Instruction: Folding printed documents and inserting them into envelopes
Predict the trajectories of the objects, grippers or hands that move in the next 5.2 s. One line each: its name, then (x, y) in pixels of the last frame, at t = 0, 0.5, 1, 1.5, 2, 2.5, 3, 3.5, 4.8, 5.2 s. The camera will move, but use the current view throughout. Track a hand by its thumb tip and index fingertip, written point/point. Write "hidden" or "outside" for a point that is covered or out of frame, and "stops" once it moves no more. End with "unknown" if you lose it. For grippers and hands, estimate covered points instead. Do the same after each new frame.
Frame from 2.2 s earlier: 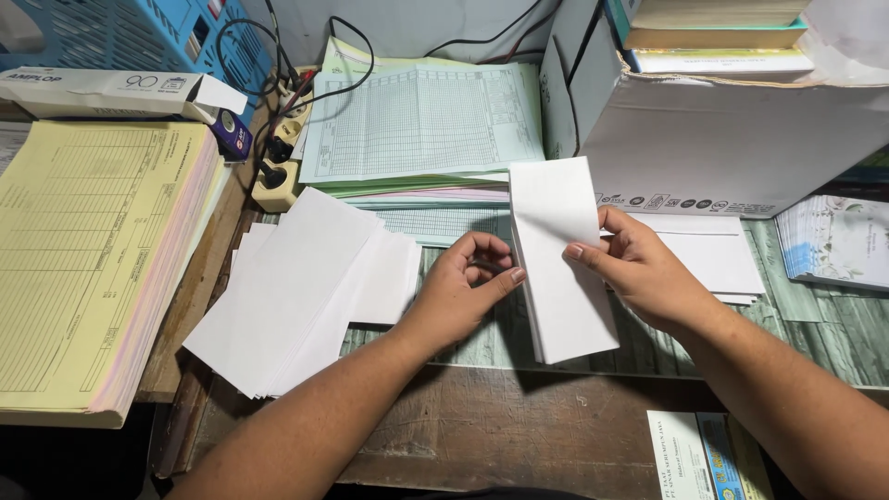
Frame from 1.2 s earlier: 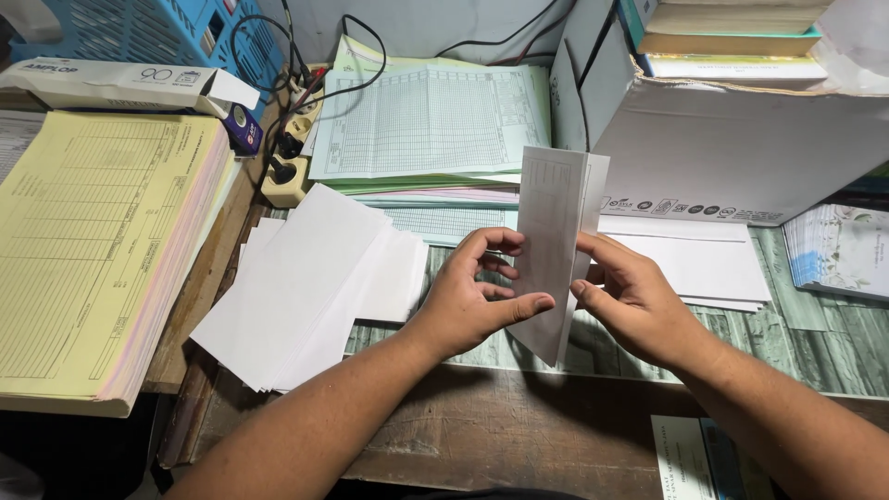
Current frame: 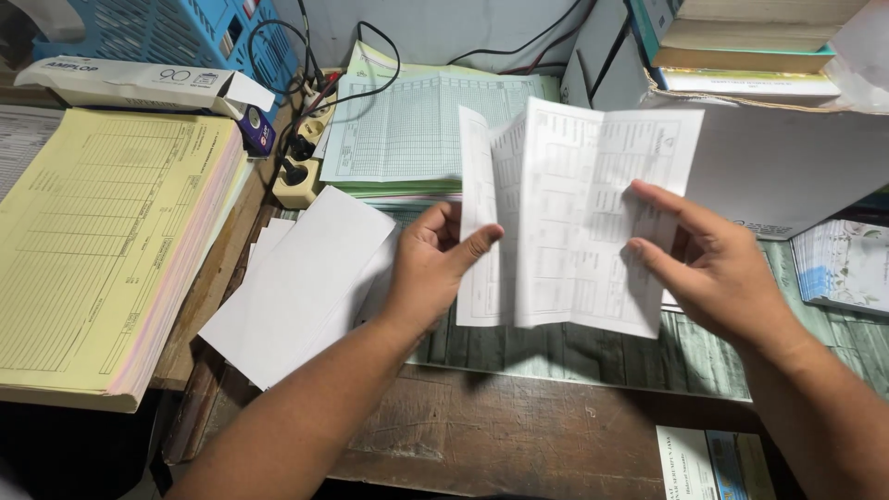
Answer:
white printed form: (572, 219) (550, 362) (564, 398) (580, 398) (563, 399) (559, 400) (561, 397) (562, 401) (564, 343) (527, 242)
left hand: (497, 231)/(484, 227) (427, 371)/(423, 247) (566, 481)/(579, 385) (561, 488)/(592, 395) (546, 487)/(571, 376) (521, 471)/(495, 321) (561, 464)/(537, 339) (493, 447)/(468, 335) (425, 371)/(450, 348) (327, 187)/(342, 167)
right hand: (638, 254)/(635, 190) (693, 377)/(672, 340) (653, 411)/(624, 369) (688, 409)/(591, 350) (581, 453)/(576, 354) (606, 425)/(645, 332) (557, 454)/(559, 356) (613, 434)/(614, 356) (734, 387)/(697, 356) (714, 211)/(698, 193)

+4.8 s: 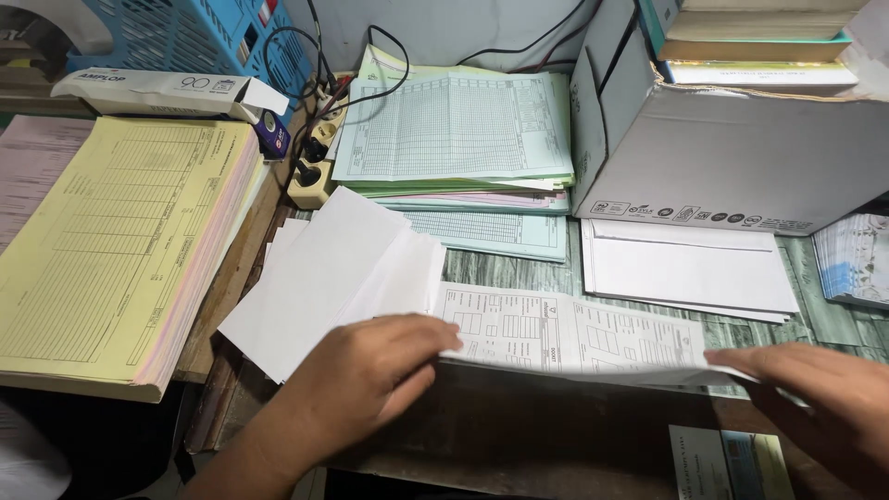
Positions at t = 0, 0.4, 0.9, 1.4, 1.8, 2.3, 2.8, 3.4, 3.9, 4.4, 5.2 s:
white printed form: (572, 340) (531, 238) (463, 126) (446, 159) (441, 130) (443, 127) (440, 127) (450, 127) (447, 120) (448, 122) (455, 119)
left hand: (432, 366)/(457, 344) (335, 186)/(348, 167) (324, 200)/(340, 189) (341, 225)/(323, 182) (369, 255)/(315, 210) (376, 270)/(318, 210) (374, 272)/(317, 208) (370, 271)/(317, 209) (372, 270)/(318, 212) (388, 195)/(339, 156) (390, 160)/(344, 149)
right hand: (749, 386)/(711, 354) (721, 206)/(705, 188) (599, 186)/(577, 179) (550, 186)/(536, 177) (539, 160)/(527, 142) (431, 152)/(436, 111) (440, 214)/(426, 162) (455, 183)/(453, 175) (440, 173)/(437, 165) (443, 194)/(428, 161) (456, 183)/(441, 147)

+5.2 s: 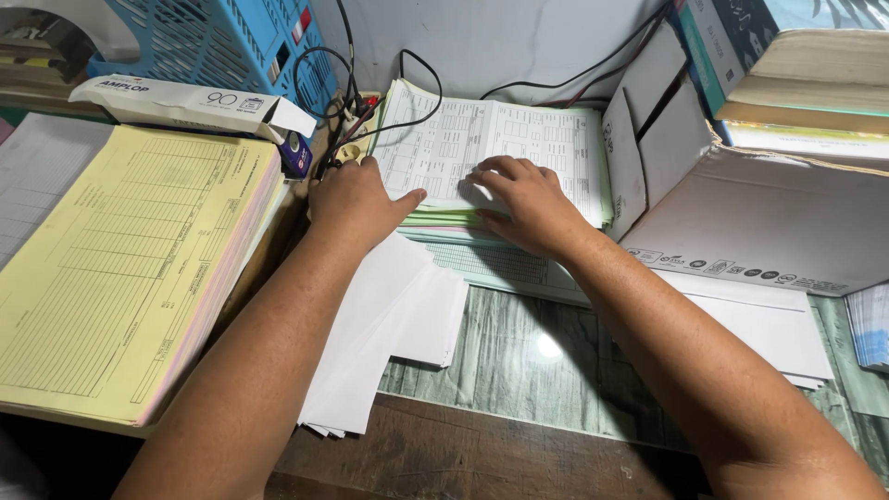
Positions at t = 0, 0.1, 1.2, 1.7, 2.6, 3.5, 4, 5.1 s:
white envelope: (344, 306) (344, 306) (345, 318) (598, 361) (606, 374) (594, 370) (601, 375) (572, 423)
green printed form: hidden hidden hidden hidden hidden hidden (632, 320) (593, 370)
left hand: (418, 191)/(370, 174) (421, 200)/(370, 178) (368, 266)/(377, 249) (561, 297)/(569, 284) (586, 363)/(579, 328) (583, 356)/(574, 311) (588, 362)/(570, 305) (576, 335)/(587, 381)
right hand: (483, 217)/(471, 180) (486, 217)/(471, 175) (593, 452)/(563, 408) (629, 441)/(612, 407) (642, 375)/(662, 290) (621, 376)/(625, 336) (625, 373)/(633, 335) (637, 364)/(633, 347)

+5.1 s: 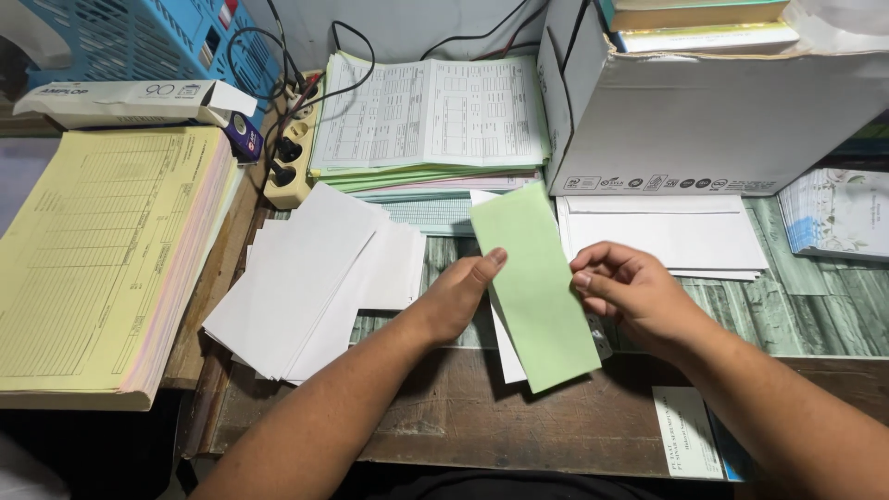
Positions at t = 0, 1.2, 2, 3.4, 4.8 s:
white envelope: (511, 326) (557, 289) (549, 309) (649, 231) (647, 233)
green printed form: (536, 286) (511, 296) (514, 306) (514, 285) (555, 331)
left hand: (506, 249)/(529, 295) (511, 253)/(503, 278) (522, 266)/(516, 289) (505, 260)/(518, 258) (555, 309)/(544, 284)
right hand: (579, 277)/(575, 264) (593, 252)/(601, 247) (599, 257)/(574, 259) (648, 272)/(620, 235) (564, 324)/(572, 283)

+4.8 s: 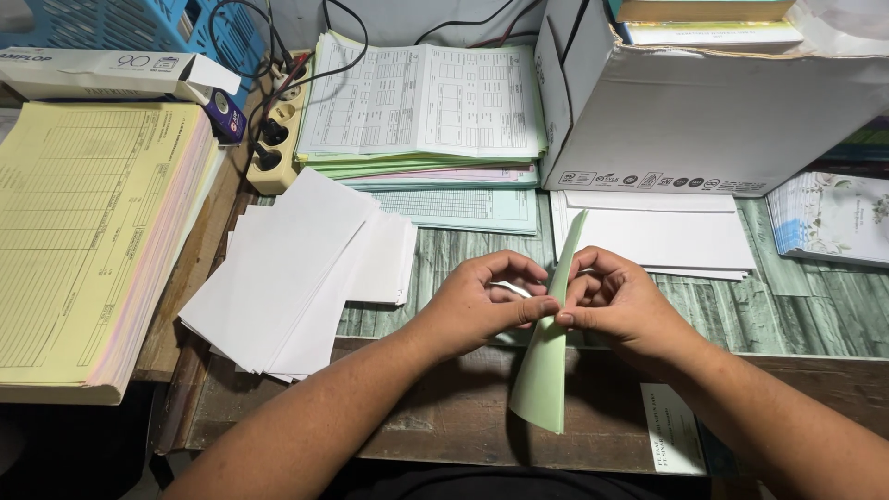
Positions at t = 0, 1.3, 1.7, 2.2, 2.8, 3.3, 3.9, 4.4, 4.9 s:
green printed form: (550, 326) (533, 332) (540, 341) (537, 328) (540, 325) (550, 329) (561, 281) (532, 291) (489, 347)
left hand: (553, 305)/(540, 279) (532, 313)/(524, 292) (539, 314)/(530, 291) (541, 306)/(535, 281) (543, 307)/(540, 280) (542, 311)/(538, 279) (505, 268)/(494, 245) (410, 264)/(408, 216) (432, 304)/(408, 212)
right hand: (558, 319)/(566, 278) (561, 302)/(553, 276) (561, 307)/(541, 279) (547, 341)/(559, 295) (544, 339)/(557, 299) (568, 311)/(559, 277) (612, 264)/(615, 230) (720, 273)/(714, 225) (573, 388)/(549, 352)

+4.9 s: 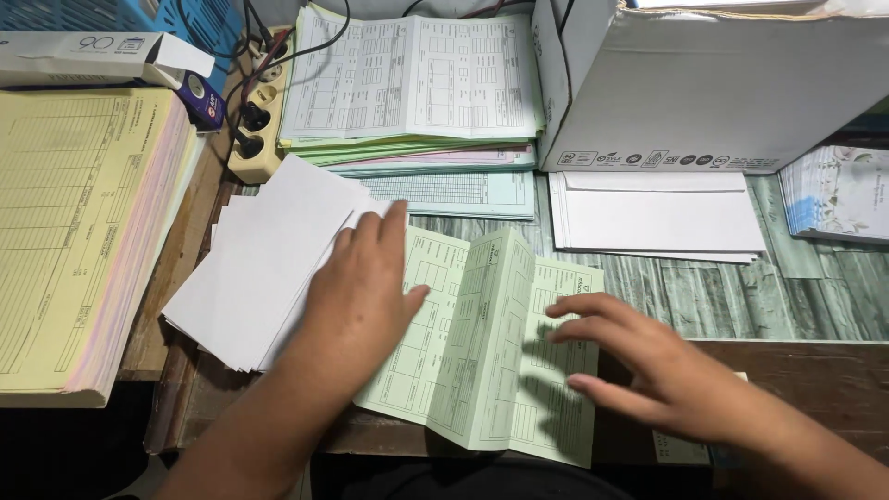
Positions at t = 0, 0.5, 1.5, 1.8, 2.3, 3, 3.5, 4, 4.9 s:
green printed form: (486, 340) (534, 361) (544, 356) (546, 354) (545, 349) (550, 353) (583, 318) (459, 44) (399, 73)
left hand: (426, 296)/(398, 200) (495, 390)/(475, 289) (540, 405)/(538, 294) (531, 399)/(522, 286) (571, 402)/(563, 288) (478, 470)/(483, 367) (464, 408)/(481, 376) (197, 59)/(233, 47) (333, 220)/(285, 177)
right hand: (573, 383)/(548, 346) (585, 383)/(575, 305) (567, 401)/(564, 301) (584, 395)/(586, 290) (570, 399)/(561, 301) (608, 473)/(573, 385) (722, 356)/(679, 312) unknown

